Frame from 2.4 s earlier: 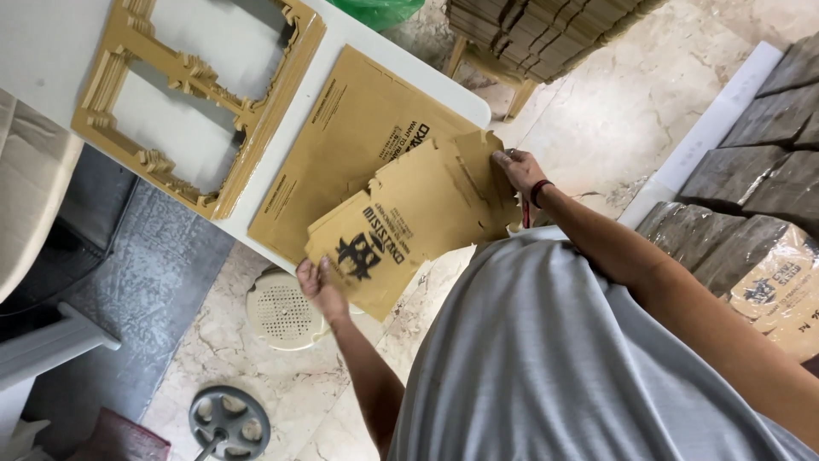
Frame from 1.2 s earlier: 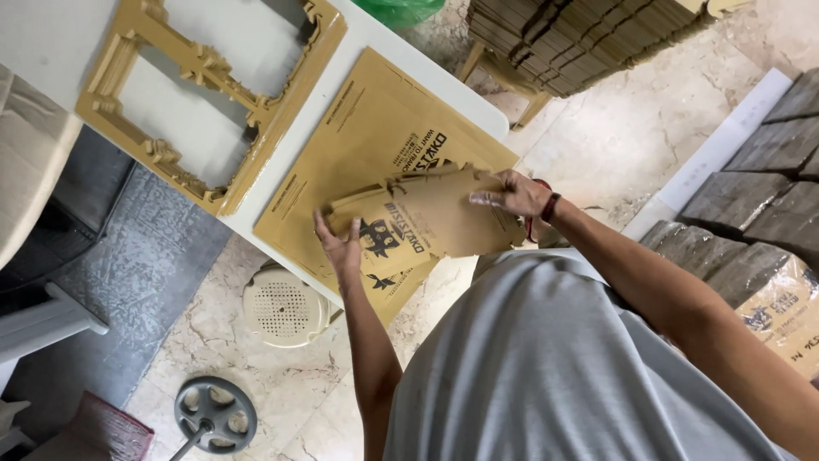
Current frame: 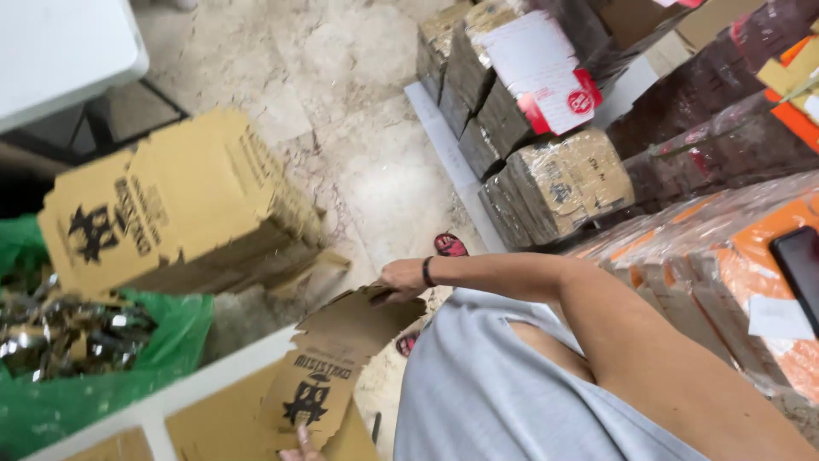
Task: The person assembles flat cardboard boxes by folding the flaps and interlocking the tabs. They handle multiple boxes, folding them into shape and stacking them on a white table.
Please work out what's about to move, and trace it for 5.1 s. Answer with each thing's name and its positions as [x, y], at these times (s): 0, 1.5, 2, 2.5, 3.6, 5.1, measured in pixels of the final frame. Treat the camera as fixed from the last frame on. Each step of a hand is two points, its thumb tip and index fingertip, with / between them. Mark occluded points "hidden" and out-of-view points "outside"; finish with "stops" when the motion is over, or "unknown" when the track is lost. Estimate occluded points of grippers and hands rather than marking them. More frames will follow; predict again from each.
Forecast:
bunch of die-cut brown printed box blanks: [330, 361] outside [545, 27] [496, 114] stops
large brown cardboard sheet with two printed logos: [237, 423] [237, 423] [237, 423] [237, 423] [302, 433] [294, 453]
left hand: [318, 407]/[318, 419] [423, 262]/[392, 262] [423, 299]/[403, 305] [442, 358]/[425, 354] outside outside
right hand: [374, 307]/[377, 298] [559, 70]/[561, 79] [569, 93]/[566, 106] [463, 226]/[468, 220] [305, 359]/[303, 351] [296, 360]/[297, 353]

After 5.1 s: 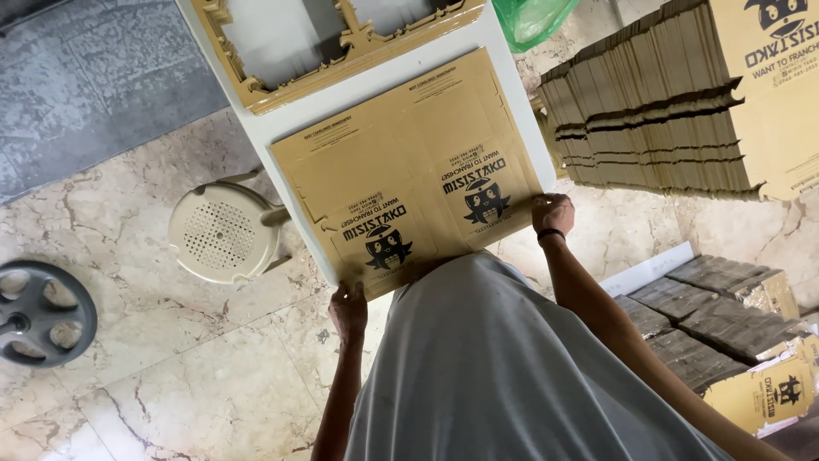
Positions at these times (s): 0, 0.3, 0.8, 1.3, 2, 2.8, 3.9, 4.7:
large brown cardboard sheet with two printed logos: [403, 173] [403, 170] [404, 170] [407, 167] [408, 165] [414, 160] [412, 156] [406, 168]
left hand: [360, 285]/[350, 284] [361, 284]/[352, 283] [362, 284]/[355, 287] [361, 287]/[351, 280] [366, 284]/[347, 278] [530, 225]/[526, 185] [519, 220]/[520, 183] [528, 210]/[516, 154]
right hand: [538, 200]/[540, 199] [541, 197]/[544, 198] [540, 197]/[546, 199] [542, 195]/[545, 198] [539, 193]/[548, 185] [555, 192]/[549, 206] [594, 161]/[563, 187] [527, 214]/[529, 218]

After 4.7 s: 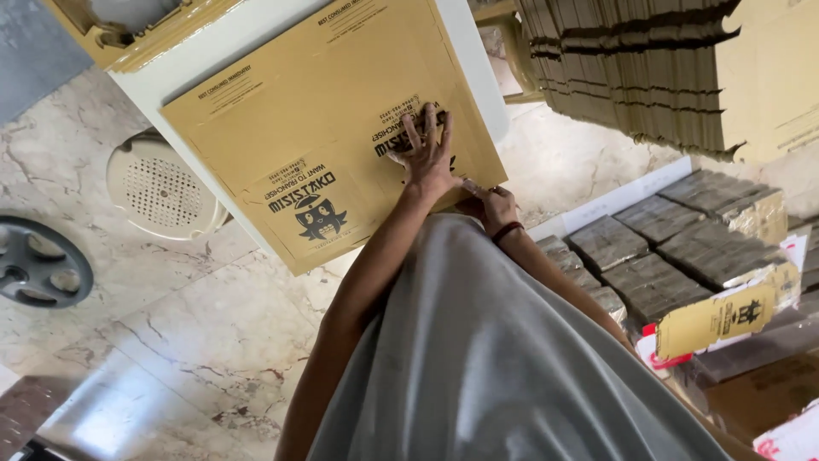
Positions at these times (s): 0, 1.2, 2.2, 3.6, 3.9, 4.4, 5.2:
left hand: [464, 178]/[447, 113] [436, 172]/[444, 115] [417, 105]/[436, 39] [433, 92]/[399, 25] [431, 99]/[400, 32] [429, 96]/[434, 41] [421, 92]/[432, 57]
right hand: [464, 181]/[471, 182] [465, 174]/[468, 182] [460, 95]/[453, 119] [460, 64]/[452, 90] [475, 77]/[462, 86] [430, 62]/[457, 65] [428, 31]/[446, 56]

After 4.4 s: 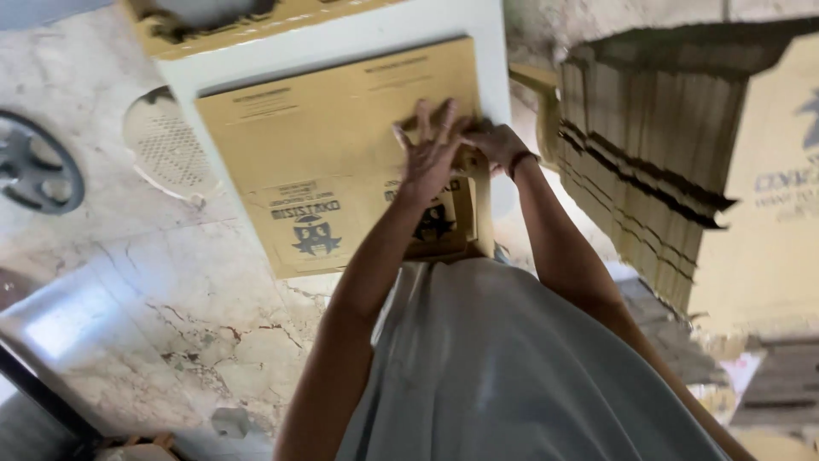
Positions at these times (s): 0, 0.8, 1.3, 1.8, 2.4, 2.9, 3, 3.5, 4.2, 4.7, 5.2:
large brown cardboard sheet with two printed logos: [352, 156] [350, 164] [346, 164] [353, 163] [332, 186] [327, 208] [338, 190] [353, 195] [374, 192] [367, 213] [359, 207]
left hand: [447, 158]/[466, 115] [440, 152]/[460, 124] [443, 154]/[460, 121] [410, 167]/[428, 133] [246, 280]/[227, 263] [246, 289]/[258, 275] [239, 289]/[262, 275] [267, 280]/[254, 272] [299, 290]/[298, 282] [328, 296]/[324, 274] [372, 250]/[423, 252]
right hand: [457, 131]/[482, 135] [461, 108]/[473, 131] [455, 101]/[462, 135] [482, 157]/[495, 163] [426, 254]/[450, 253] [443, 271]/[456, 262] [447, 260]/[466, 251] [457, 269]/[462, 257] [422, 265]/[425, 267] [400, 273]/[406, 275] [392, 272]/[392, 272]

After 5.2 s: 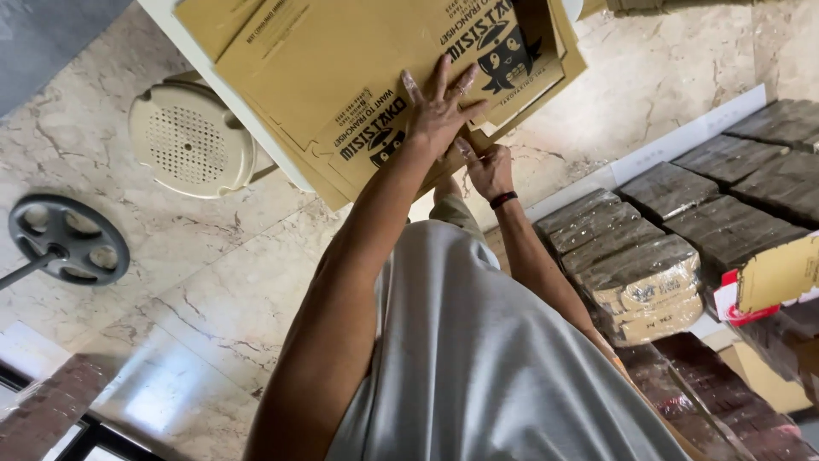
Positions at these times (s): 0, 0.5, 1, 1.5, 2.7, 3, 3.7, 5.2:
large brown cardboard sheet with two printed logos: [397, 70] [401, 60] [391, 62] [408, 81] [385, 39] [379, 27] [351, 34] [330, 35]
left hand: [429, 121]/[490, 99] [437, 165]/[431, 94] [412, 144]/[430, 98] [383, 173]/[383, 108] [329, 176]/[349, 186] [325, 156]/[344, 168] [294, 150]/[327, 161] [278, 144]/[294, 162]
right hand: [460, 142]/[459, 147] [444, 164]/[461, 171] [433, 167]/[446, 172] [398, 196]/[410, 213] [338, 169]/[371, 168] [341, 180]/[370, 174] [286, 159]/[327, 153] [255, 136]/[294, 145]

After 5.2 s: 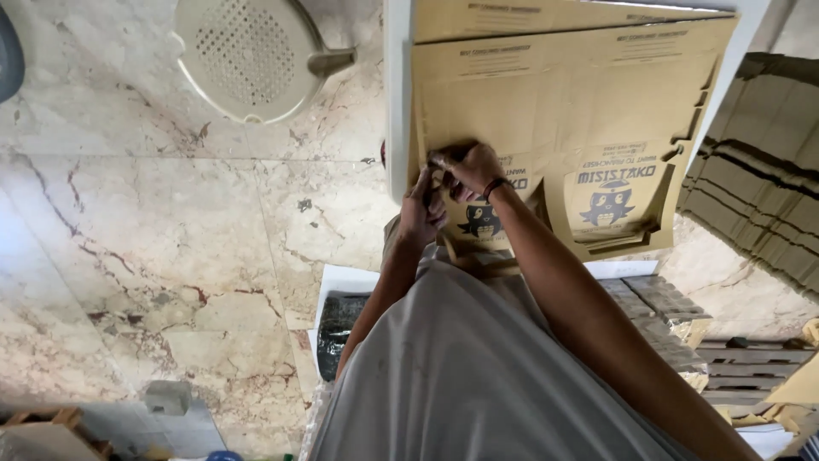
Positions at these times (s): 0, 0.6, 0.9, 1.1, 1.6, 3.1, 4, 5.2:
left hand: [425, 168]/[435, 195] [438, 165]/[442, 177] [427, 158]/[441, 178] [414, 159]/[420, 191] [453, 155]/[442, 169] [466, 240]/[464, 233] [536, 167]/[525, 125] [524, 157]/[521, 99]
right hand: [428, 161]/[449, 185] [433, 161]/[451, 175] [423, 166]/[452, 176] [421, 162]/[445, 176] [439, 160]/[446, 171] [570, 213]/[570, 229] [554, 204]/[548, 216] [553, 177]/[534, 196]

